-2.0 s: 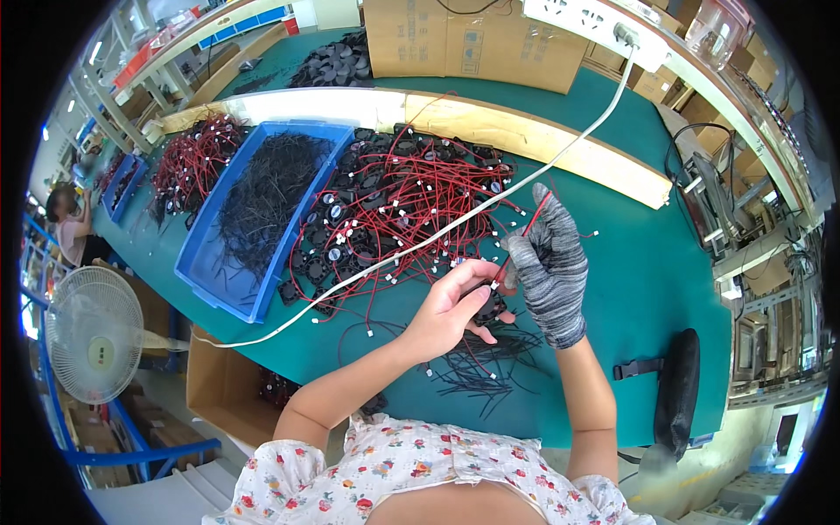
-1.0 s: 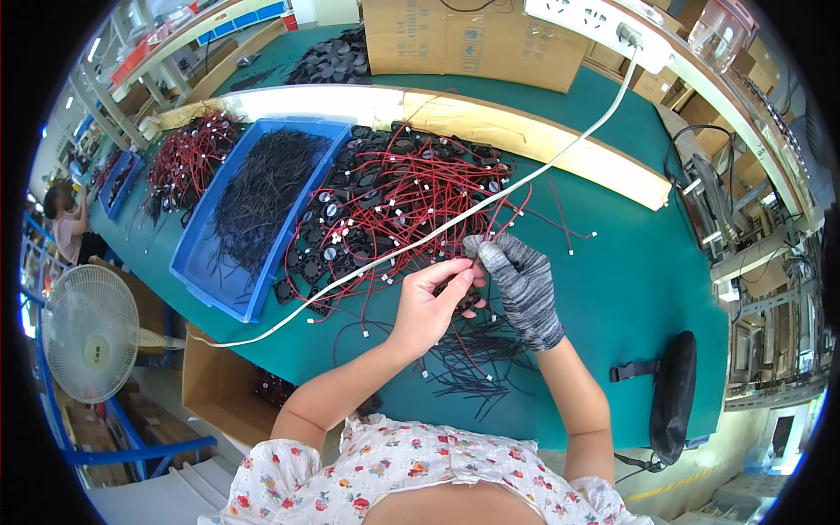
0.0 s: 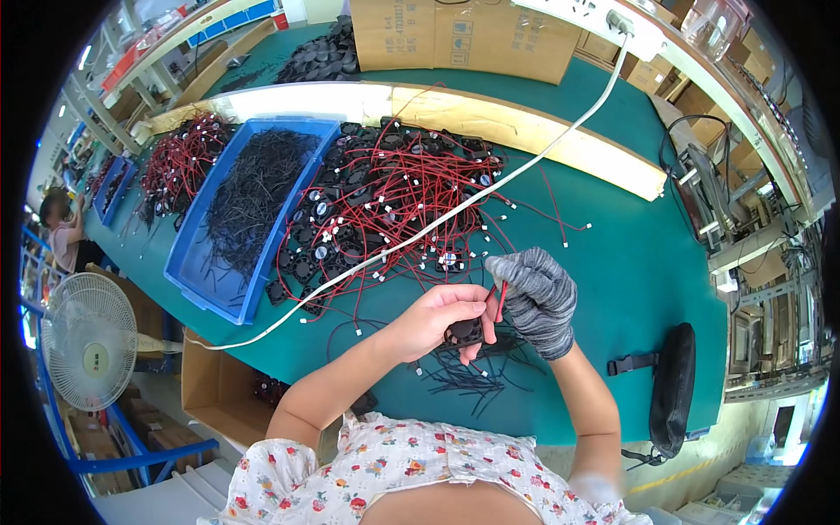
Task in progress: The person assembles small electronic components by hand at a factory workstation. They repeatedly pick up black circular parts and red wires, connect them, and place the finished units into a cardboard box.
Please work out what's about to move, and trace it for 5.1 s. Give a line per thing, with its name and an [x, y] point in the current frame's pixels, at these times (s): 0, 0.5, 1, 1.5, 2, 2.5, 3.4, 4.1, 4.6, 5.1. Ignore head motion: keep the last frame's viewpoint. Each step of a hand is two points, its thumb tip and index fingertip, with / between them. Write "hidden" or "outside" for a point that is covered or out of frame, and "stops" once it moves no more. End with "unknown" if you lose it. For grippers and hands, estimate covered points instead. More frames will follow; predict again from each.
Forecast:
left hand: [482, 303]/[494, 318] [479, 308]/[495, 320] [475, 293]/[486, 321] [481, 294]/[479, 319] [491, 321]/[485, 341] [483, 315]/[479, 328] [497, 316]/[490, 329] [496, 301]/[495, 317] [476, 296]/[478, 319] [473, 289]/[477, 313]
right hand: [500, 284]/[495, 262] [499, 299]/[477, 269] [494, 300]/[476, 276] [504, 277]/[493, 259] [493, 292]/[490, 295] [495, 287]/[495, 291] [529, 332]/[527, 322] [530, 281]/[528, 274] [494, 289]/[483, 285] [484, 290]/[485, 292]

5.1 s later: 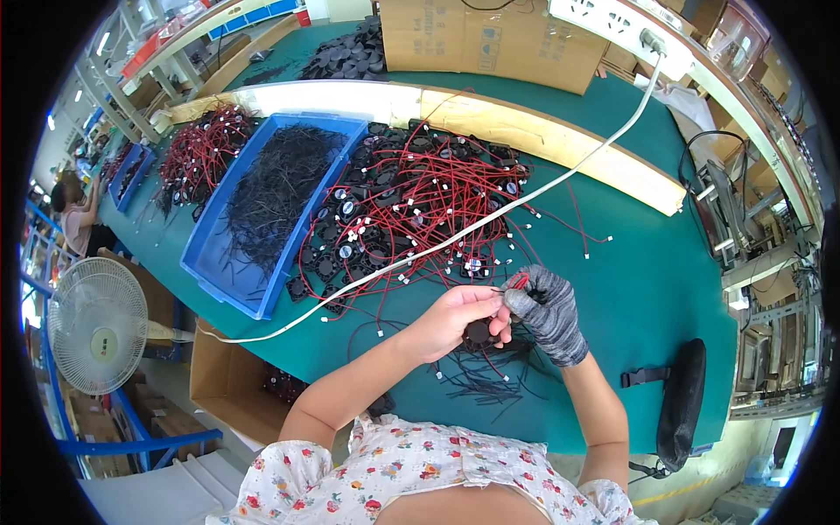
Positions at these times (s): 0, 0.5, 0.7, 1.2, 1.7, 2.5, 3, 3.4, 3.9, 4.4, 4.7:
small black fan with red wire: [480, 331] [471, 327] [470, 330] [476, 332] [471, 331] [474, 311] [470, 292] [471, 297] [472, 308] [475, 304] [470, 298]
black twist tie: [500, 291] [501, 292] [500, 291] [507, 294] [500, 295] [491, 276] [490, 274] [494, 279] [493, 274] [501, 289] [496, 283]
left hand: [498, 296]/[501, 320] [494, 285]/[488, 313] [491, 283]/[488, 313] [496, 294]/[497, 316] [490, 289]/[487, 309] [486, 281]/[489, 295] [491, 285]/[491, 286] [487, 285]/[489, 278] [483, 276]/[494, 272] [495, 291]/[503, 290] [492, 286]/[499, 286]
right hand: [509, 297]/[509, 299] [507, 299]/[505, 297] [511, 300]/[506, 292] [515, 295]/[504, 287] [511, 297]/[498, 291] [501, 287]/[499, 289] [499, 288]/[501, 292] [496, 290]/[510, 286] [513, 275]/[496, 296] [512, 294]/[498, 312] [498, 288]/[496, 296]

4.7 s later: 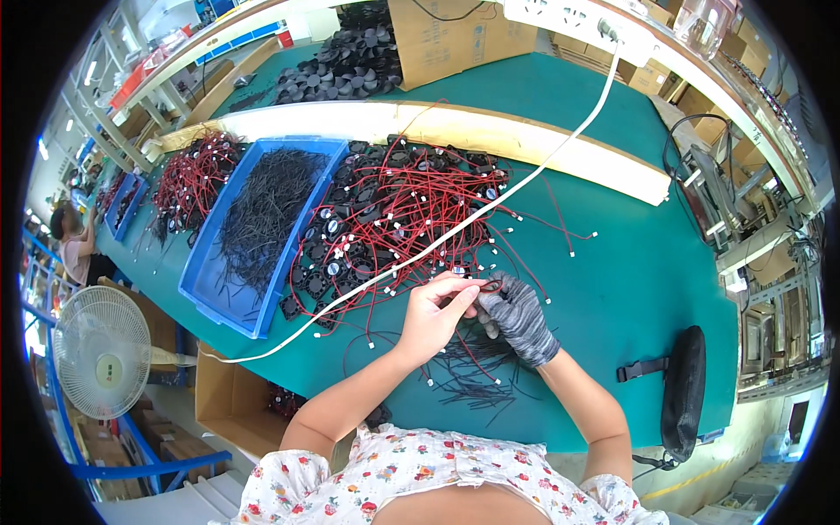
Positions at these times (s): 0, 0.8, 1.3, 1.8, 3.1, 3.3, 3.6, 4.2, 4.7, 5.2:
small black fan with red wire: [454, 304] [454, 306] [461, 316] [454, 335] [458, 333] [404, 329] hidden hidden hidden hidden
small black fan with red wire: [378, 415] [378, 415] [378, 415] [378, 415] [378, 415] [378, 415] [387, 405] [414, 376] [496, 335] [495, 317]
black twist tie: [479, 289] [480, 290] [494, 304] [485, 307] [496, 305] [444, 313] hidden hidden hidden hidden
left hand: [475, 291]/[482, 291] [477, 291]/[479, 294] [488, 306]/[489, 306] [479, 301]/[480, 310] [487, 303]/[490, 328] [433, 309]/[433, 326] [305, 343]/[312, 354] [395, 409]/[407, 348] [493, 332]/[515, 325] [495, 297]/[514, 294]
right hand: [481, 293]/[481, 301] [508, 282]/[490, 306] [499, 302]/[495, 316] [509, 319]/[500, 307] [541, 290]/[533, 304] [426, 410]/[422, 390] [385, 415]/[369, 399] [390, 394]/[398, 362] [548, 267]/[554, 236] [527, 278]/[513, 258]

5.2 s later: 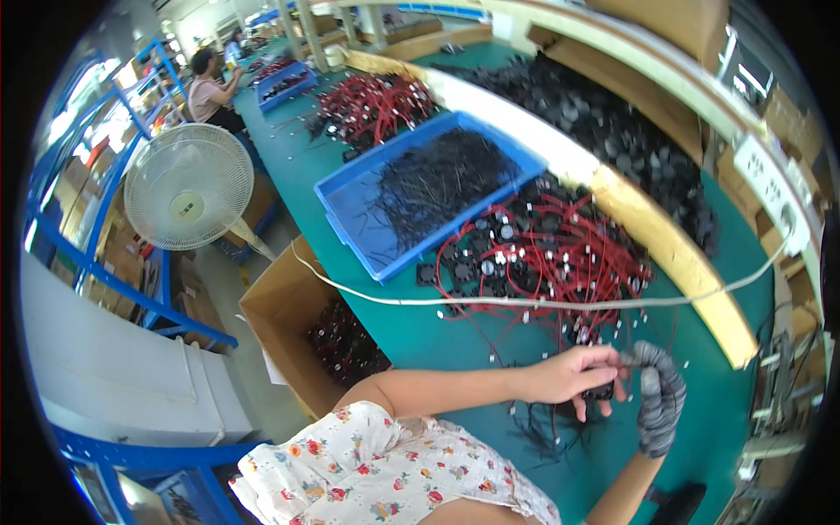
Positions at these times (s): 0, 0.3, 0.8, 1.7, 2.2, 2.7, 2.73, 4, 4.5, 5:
small black fan with red wire: [597, 387] [586, 404] [579, 410] [577, 400] [574, 404] [587, 373] [588, 373] [592, 366] [586, 357] [583, 353]
left hand: [613, 372]/[622, 378] [603, 392]/[611, 397] [600, 390]/[603, 398] [594, 380]/[604, 390] [596, 384]/[603, 396] [576, 376]/[614, 356] [575, 376]/[618, 355] [569, 367]/[621, 341] [570, 358]/[613, 334] [592, 350]/[607, 337]
right hand: [647, 371]/[641, 349] [666, 363]/[652, 346] [710, 358]/[704, 334] [643, 360]/[646, 327] [640, 359]/[644, 325] [711, 404]/[730, 377] [711, 409]/[734, 384] [596, 398]/[608, 379] [598, 394]/[606, 383] [634, 393]/[646, 367]

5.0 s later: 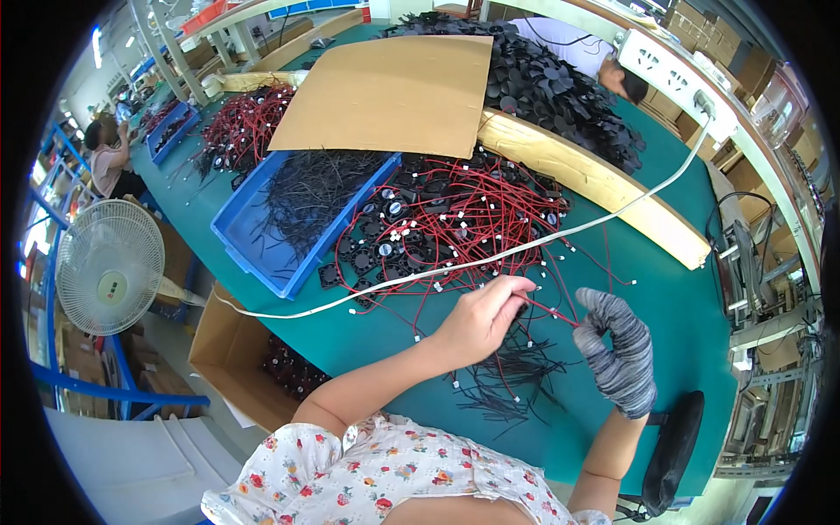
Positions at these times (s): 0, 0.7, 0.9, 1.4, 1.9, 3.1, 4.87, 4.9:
small black fan with red wire: [509, 306] [521, 333] [527, 350] [521, 353] [518, 374] [499, 381] [499, 352] [498, 350]
left hand: [518, 301]/[530, 282] [528, 330]/[541, 328] [534, 346]/[551, 342] [531, 334]/[545, 338] [536, 349]/[533, 372] [526, 352]/[510, 373] [519, 323]/[536, 340] [520, 320]/[536, 339]
right hand: [578, 333]/[582, 304] [641, 323]/[621, 274] [585, 298]/[597, 252] [546, 306]/[566, 256] [588, 284]/[574, 270] [548, 340]/[536, 325] [534, 329]/[528, 306] [534, 329]/[528, 305]

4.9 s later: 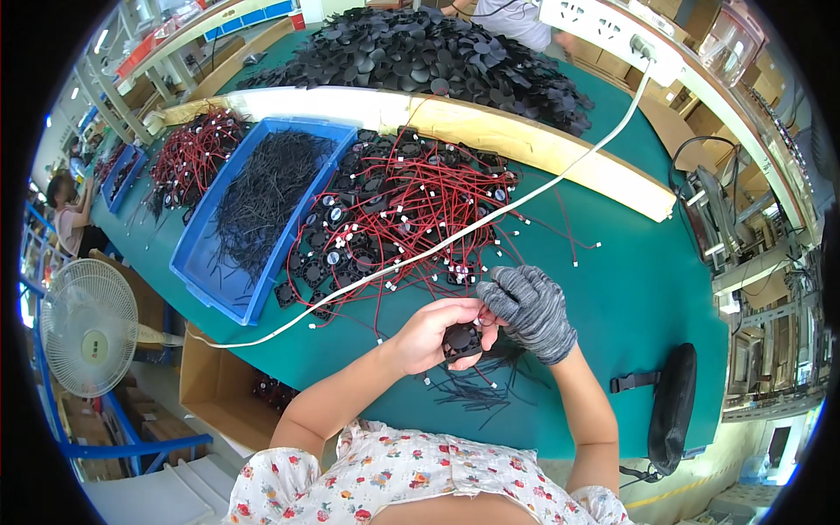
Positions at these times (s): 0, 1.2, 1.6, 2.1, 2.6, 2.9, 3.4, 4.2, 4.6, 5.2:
small black fan with red wire: [461, 340] [479, 358] [475, 356] [480, 361] [467, 333] [461, 320] [469, 329] [465, 359] [463, 360] [464, 351]
black twist tie: hidden hidden hidden hidden hidden [512, 366] [521, 305] [486, 317] [478, 318] [487, 309]
left hand: [476, 307]/[497, 323] [495, 327]/[493, 345] [496, 325]/[495, 351] [505, 332]/[502, 355] [484, 305]/[484, 332] [485, 312]/[485, 321] [487, 307]/[486, 329] [484, 319]/[481, 342] [484, 317]/[480, 336] [481, 306]/[476, 333]
right hand: [495, 312]/[484, 289] [492, 304]/[499, 312] [495, 312]/[497, 313] [521, 305]/[513, 303] [492, 361]/[490, 348] [516, 344]/[518, 338] [537, 310]/[534, 301] [498, 322]/[491, 316] [497, 316]/[492, 320] [499, 315]/[491, 304]

